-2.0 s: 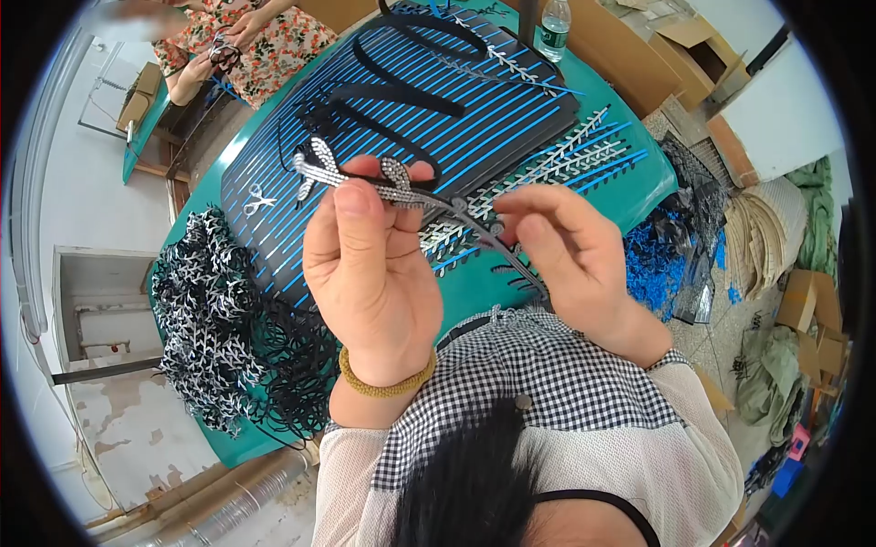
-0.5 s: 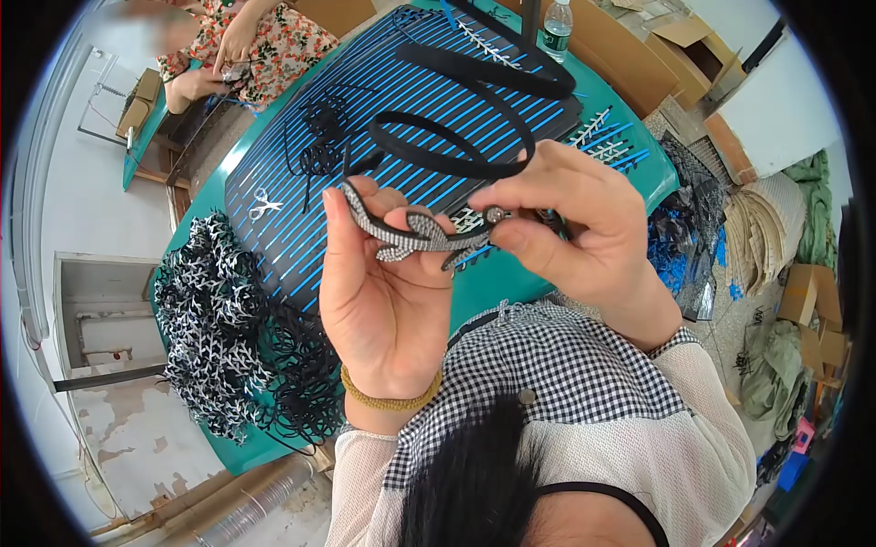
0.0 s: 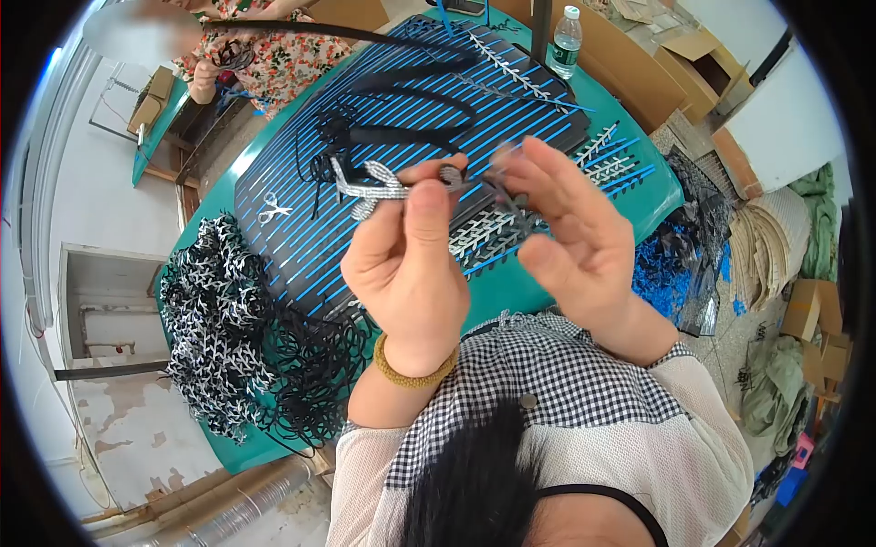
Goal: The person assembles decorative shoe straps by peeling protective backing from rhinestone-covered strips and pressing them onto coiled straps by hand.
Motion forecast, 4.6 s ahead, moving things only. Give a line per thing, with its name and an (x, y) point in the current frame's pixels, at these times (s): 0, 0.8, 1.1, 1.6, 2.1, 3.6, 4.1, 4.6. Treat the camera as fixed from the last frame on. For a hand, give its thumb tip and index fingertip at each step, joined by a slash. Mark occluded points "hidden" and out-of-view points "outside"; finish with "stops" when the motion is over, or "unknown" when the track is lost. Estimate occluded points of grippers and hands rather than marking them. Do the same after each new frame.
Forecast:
black coiled strap with rhinestone leaf strip: (389, 189) (655, 200) (751, 233) (829, 328) (803, 207) (778, 184) (764, 97) (693, 158)
left hand: (404, 198)/(431, 173) (614, 153)/(657, 148) (742, 197)/(759, 203) (825, 265)/(833, 281) (795, 171)/(808, 176) (686, 92)/(747, 67) (757, 122)/(756, 78) (614, 238)/(741, 52)
right hand: (521, 249)/(534, 146) (686, 266)/(700, 260) (760, 278)/(758, 275) (822, 357)/(826, 341) (808, 277)/(817, 263) (792, 193)/(802, 165) (827, 236)/(797, 100) (738, 235)/(736, 173)

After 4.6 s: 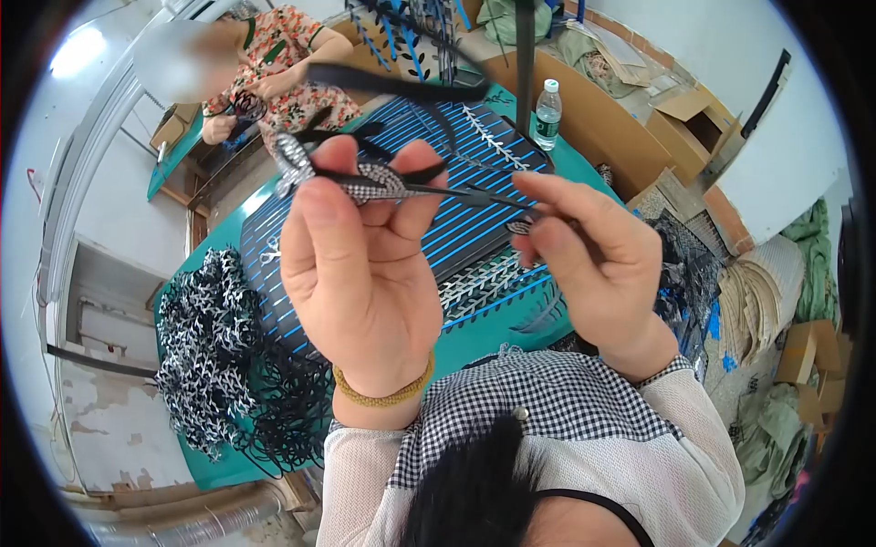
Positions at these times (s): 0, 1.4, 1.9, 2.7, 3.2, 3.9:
black coiled strap with rhinestone leaf strip: (383, 185) (405, 200) (353, 217) (393, 234) (413, 251) (385, 195)
left hand: (295, 207)/(330, 150) (387, 225)/(413, 187) (278, 243)/(315, 187) (277, 247)/(310, 192) (294, 241)/(328, 204) (339, 210)/(366, 171)
right hand: (532, 234)/(526, 189) (512, 230)/(492, 162) (481, 293)/(517, 181) (505, 252)/(506, 195) (500, 244)/(494, 190) (512, 209)/(480, 125)

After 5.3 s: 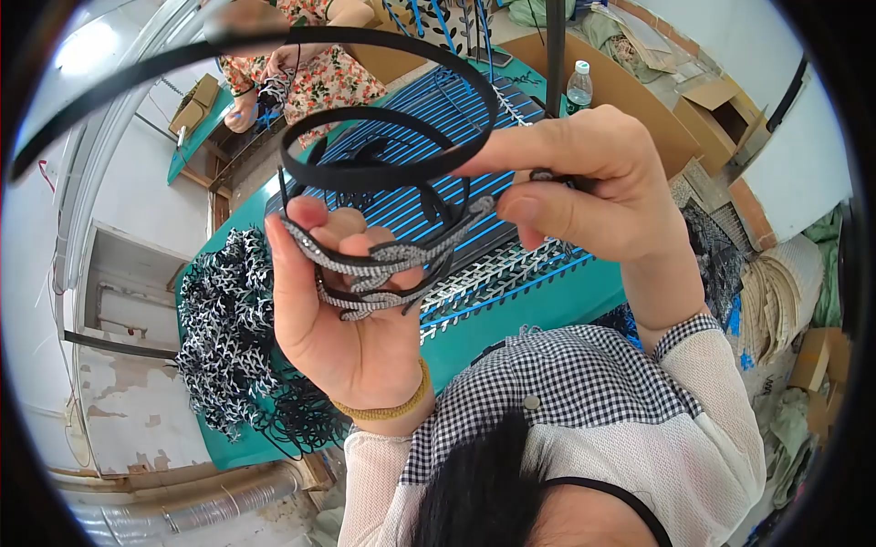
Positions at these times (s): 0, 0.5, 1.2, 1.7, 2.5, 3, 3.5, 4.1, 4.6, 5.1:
black coiled strap with rhinestone leaf strip: (390, 253) (379, 170) (316, 199) (346, 235) (365, 251) (389, 140) (379, 158) (355, 181) (376, 183) (382, 182)
left hand: (261, 242)/(287, 203) (242, 279)/(320, 144) (248, 231)/(260, 169) (243, 245)/(261, 195) (253, 247)/(270, 210) (254, 242)/(355, 133) (264, 200)/(379, 156) (380, 200)/(391, 160) (421, 211)/(423, 182) (325, 206)/(351, 178)
right hand: (507, 211)/(467, 167) (479, 168)/(453, 159) (469, 216)/(472, 166) (463, 238)/(468, 165) (482, 230)/(470, 171) (479, 156)/(458, 145) (472, 174)/(460, 157) (482, 196)/(473, 176) (472, 203)/(468, 178) (506, 218)/(487, 92)

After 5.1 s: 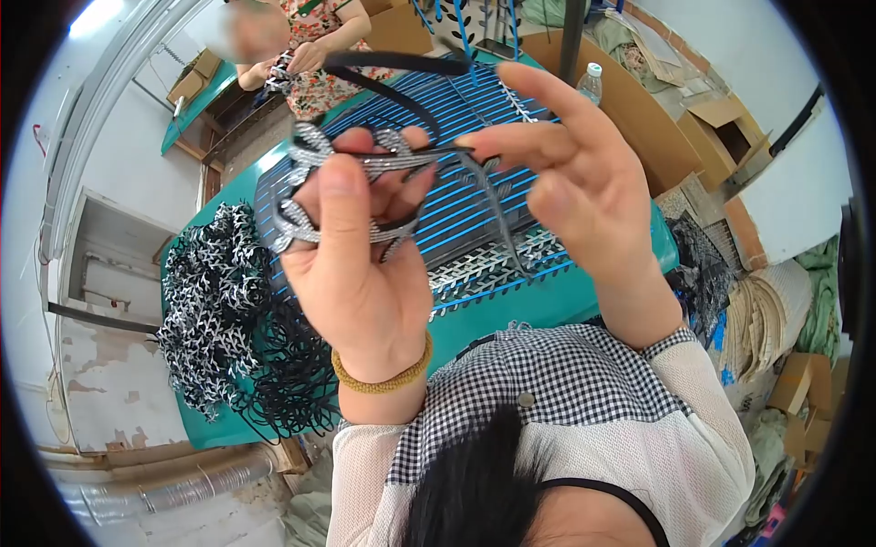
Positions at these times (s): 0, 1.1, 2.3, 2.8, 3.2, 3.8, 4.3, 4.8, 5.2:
black coiled strap with rhinestone leaf strip: (390, 157) (355, 201) (429, 178) (371, 181) (383, 202) (389, 219) (431, 219) (461, 223) (424, 166)
left hand: (324, 179)/(356, 151) (256, 232)/(291, 161) (298, 241)/(416, 118) (255, 202)/(285, 157) (259, 210)/(288, 168) (253, 218)/(279, 179) (299, 204)/(328, 172) (322, 196)/(361, 187) (268, 122)/(342, 119)
right hand: (528, 209)/(512, 75) (559, 227)/(588, 144) (518, 172)/(505, 146) (507, 186)/(514, 101) (545, 230)/(549, 169) (554, 258)/(565, 218) (544, 194)/(541, 135) (544, 201)/(546, 178) (576, 182)/(586, 161)

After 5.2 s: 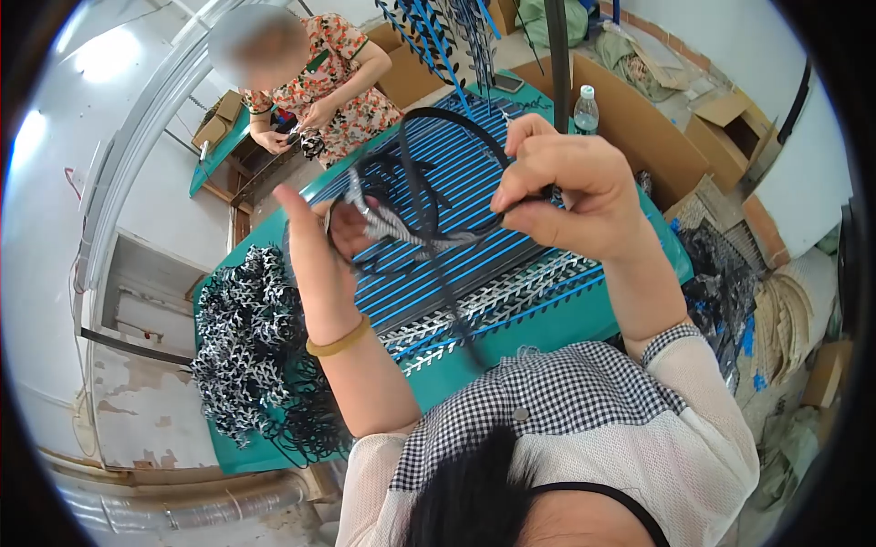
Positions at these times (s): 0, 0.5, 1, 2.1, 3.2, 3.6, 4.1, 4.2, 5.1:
black coiled strap with rhinestone leaf strip: (397, 222) (392, 180) (391, 169) (355, 231) (436, 237) (476, 243) (509, 240) (513, 251) (431, 244)
left hand: (279, 191)/(341, 181) (440, 240)/(437, 195) (427, 247)/(410, 213) (282, 244)/(294, 217) (349, 235)/(369, 209) (392, 222)/(419, 203) (500, 266)/(496, 240) (489, 262)/(492, 243) (438, 286)/(446, 269)
right hand: (512, 222)/(512, 204) (463, 201)/(461, 183) (450, 257)/(439, 222) (464, 247)/(447, 204) (500, 222)/(482, 200) (512, 218)/(504, 202) (520, 218)/(515, 211) (525, 198)/(517, 186) (419, 205)/(416, 190)

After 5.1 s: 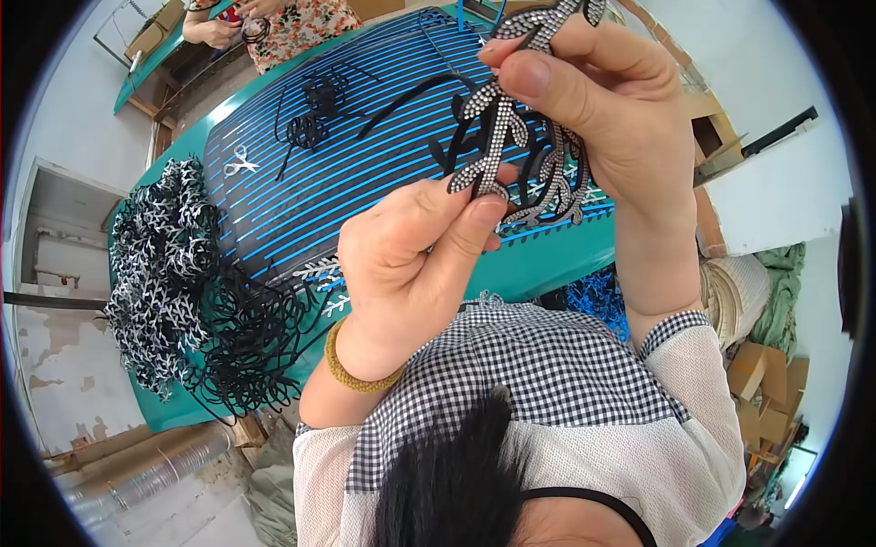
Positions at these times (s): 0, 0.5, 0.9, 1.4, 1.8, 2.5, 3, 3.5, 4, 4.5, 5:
black coiled strap with rhinestone leaf strip: (504, 137) (440, 144) (368, 152) (323, 183) (313, 188) (299, 172) (297, 178) (313, 201) (329, 207) (307, 209) (297, 215)
left hand: (483, 206)/(494, 183) (446, 232)/(436, 166) (383, 211)/(357, 159) (318, 229)/(316, 199) (337, 245)/(312, 222) (311, 220)/(308, 198) (321, 226)/(309, 200) (324, 259)/(302, 227) (333, 284)/(313, 252) (335, 253)/(285, 191) (312, 279)/(287, 261)
right hand: (527, 67)/(516, 45) (404, 60)/(414, 53) (338, 98)/(356, 101) (320, 137)/(324, 114) (297, 162)/(298, 130) (313, 202)/(300, 151) (328, 205)/(298, 56) (353, 139)/(320, 58) (296, 125)/(276, 79) (290, 188)/(273, 130) (318, 168)/(285, 111)

